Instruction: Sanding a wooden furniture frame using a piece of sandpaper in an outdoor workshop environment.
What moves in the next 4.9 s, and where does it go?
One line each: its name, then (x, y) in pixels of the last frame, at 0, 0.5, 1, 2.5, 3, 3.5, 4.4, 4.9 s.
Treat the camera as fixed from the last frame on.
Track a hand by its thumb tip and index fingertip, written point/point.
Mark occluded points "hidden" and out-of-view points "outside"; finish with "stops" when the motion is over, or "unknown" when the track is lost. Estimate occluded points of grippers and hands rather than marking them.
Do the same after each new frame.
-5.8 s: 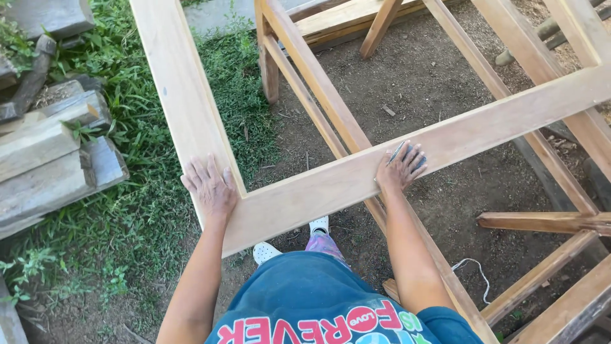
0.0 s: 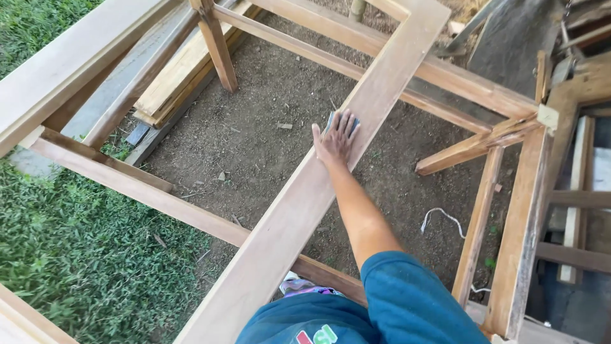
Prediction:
blue-grey sandpaper piece: (343, 124) (352, 122) (331, 164) (361, 125) (366, 115) (305, 153) outside outside
right hand: (313, 125)/(340, 110) (322, 123)/(351, 107) (303, 168)/(328, 149) (340, 119)/(370, 112) (345, 111)/(371, 102) (277, 160)/(300, 139) outside (202, 294)/(186, 271)

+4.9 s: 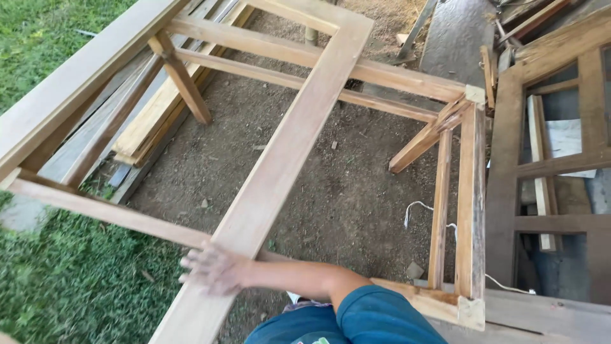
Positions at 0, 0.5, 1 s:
right hand: (198, 292)/(182, 273) (251, 159)/(263, 136) (274, 132)/(291, 110)

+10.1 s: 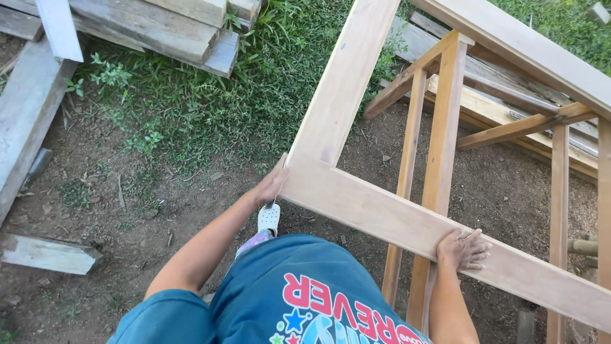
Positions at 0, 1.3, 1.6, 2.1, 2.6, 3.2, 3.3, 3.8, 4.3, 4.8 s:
blue-grey sandpaper piece: (278, 183) (279, 169) (305, 113) (289, 155) (286, 148) (309, 96) (313, 113) (317, 108) (288, 162) (313, 92)
left hand: (289, 167)/(283, 153) (288, 174)/(275, 149) (316, 121)/(302, 95) (297, 164)/(285, 134) (296, 156)/(282, 128) (325, 107)/(306, 82) (324, 128)/(309, 96) (327, 120)/(314, 90) (296, 178)/(285, 144) (323, 95)/(309, 76)
right hand: (460, 227)/(484, 229) (452, 232)/(475, 234) stops

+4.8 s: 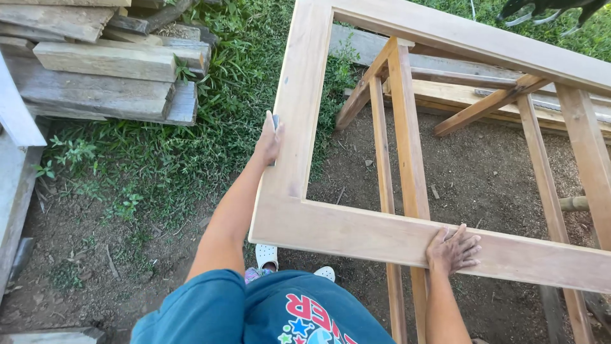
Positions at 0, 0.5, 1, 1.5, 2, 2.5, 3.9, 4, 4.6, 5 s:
blue-grey sandpaper piece: (275, 125) (251, 216) (255, 193) (270, 131) (266, 201) (269, 153) (274, 199) (277, 204) (296, 219) (307, 205)
left hand: (284, 126)/(267, 110) (262, 208)/(251, 191) (265, 192)/(255, 174) (283, 134)/(265, 117) (280, 214)/(259, 185) (298, 155)/(282, 127) (307, 193)/(286, 170) (310, 197)/(288, 174) (328, 212)/(311, 188) (319, 212)/(308, 187)
right hand: (445, 226)/(467, 223) (445, 224)/(468, 221) (443, 224)/(465, 221) (443, 225)/(466, 223) (443, 226)/(466, 224) (440, 231)/(464, 228) (435, 208)/(447, 200) (436, 207)/(445, 198) (426, 215)/(428, 198) (465, 226)/(469, 206)

